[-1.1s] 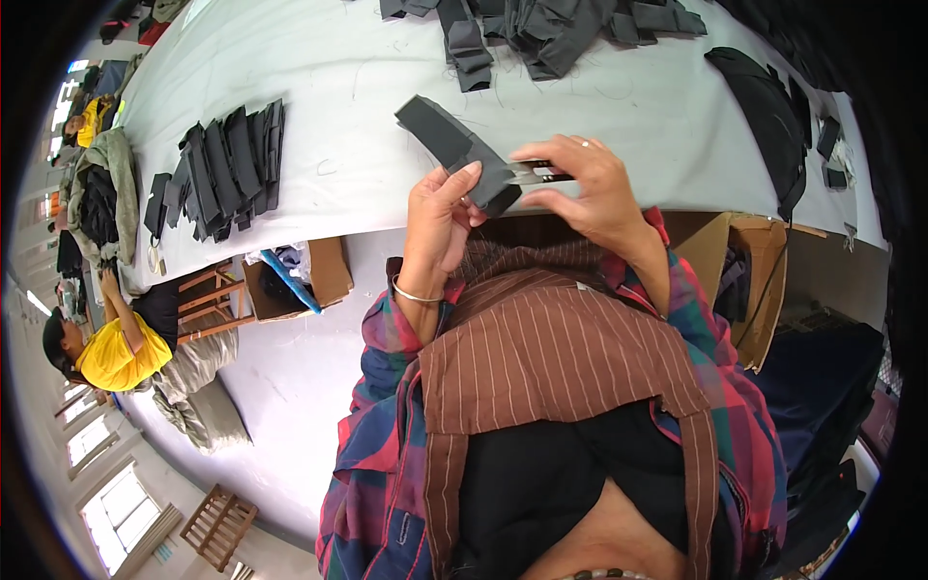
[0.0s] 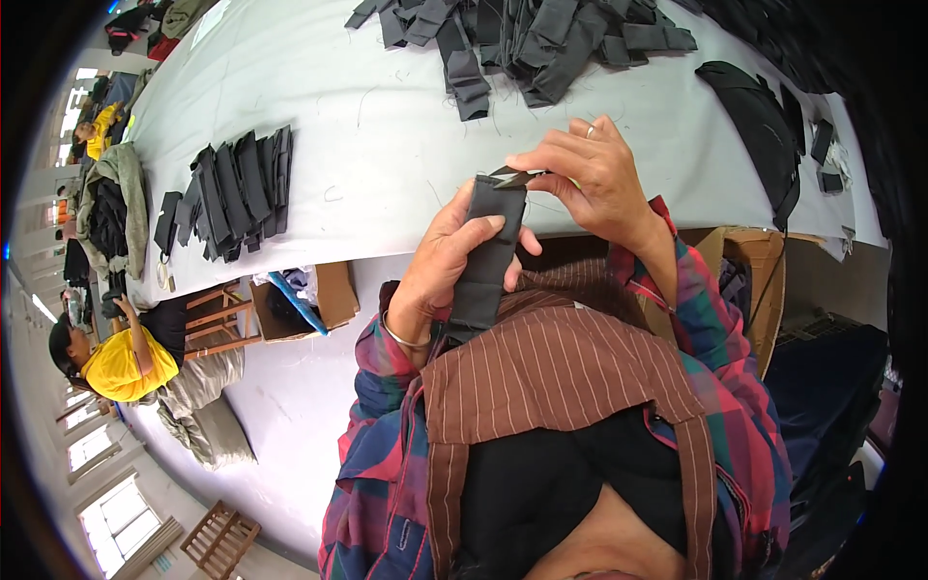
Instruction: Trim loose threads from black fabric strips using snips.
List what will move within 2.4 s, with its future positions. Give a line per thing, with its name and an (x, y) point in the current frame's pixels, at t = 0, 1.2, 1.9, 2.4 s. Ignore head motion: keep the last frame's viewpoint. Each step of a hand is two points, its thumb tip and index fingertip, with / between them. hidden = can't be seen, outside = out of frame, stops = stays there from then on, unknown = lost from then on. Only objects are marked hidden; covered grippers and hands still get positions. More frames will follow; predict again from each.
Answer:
black thread snips: (525, 175) (570, 150) (537, 177) (520, 190)
left hand: (497, 217)/(512, 189) (458, 180)/(498, 206) (463, 177)/(505, 198) (438, 161)/(484, 146)
right hand: (530, 182)/(522, 165) (560, 154)/(560, 133) (537, 186)/(527, 164) (501, 205)/(500, 177)

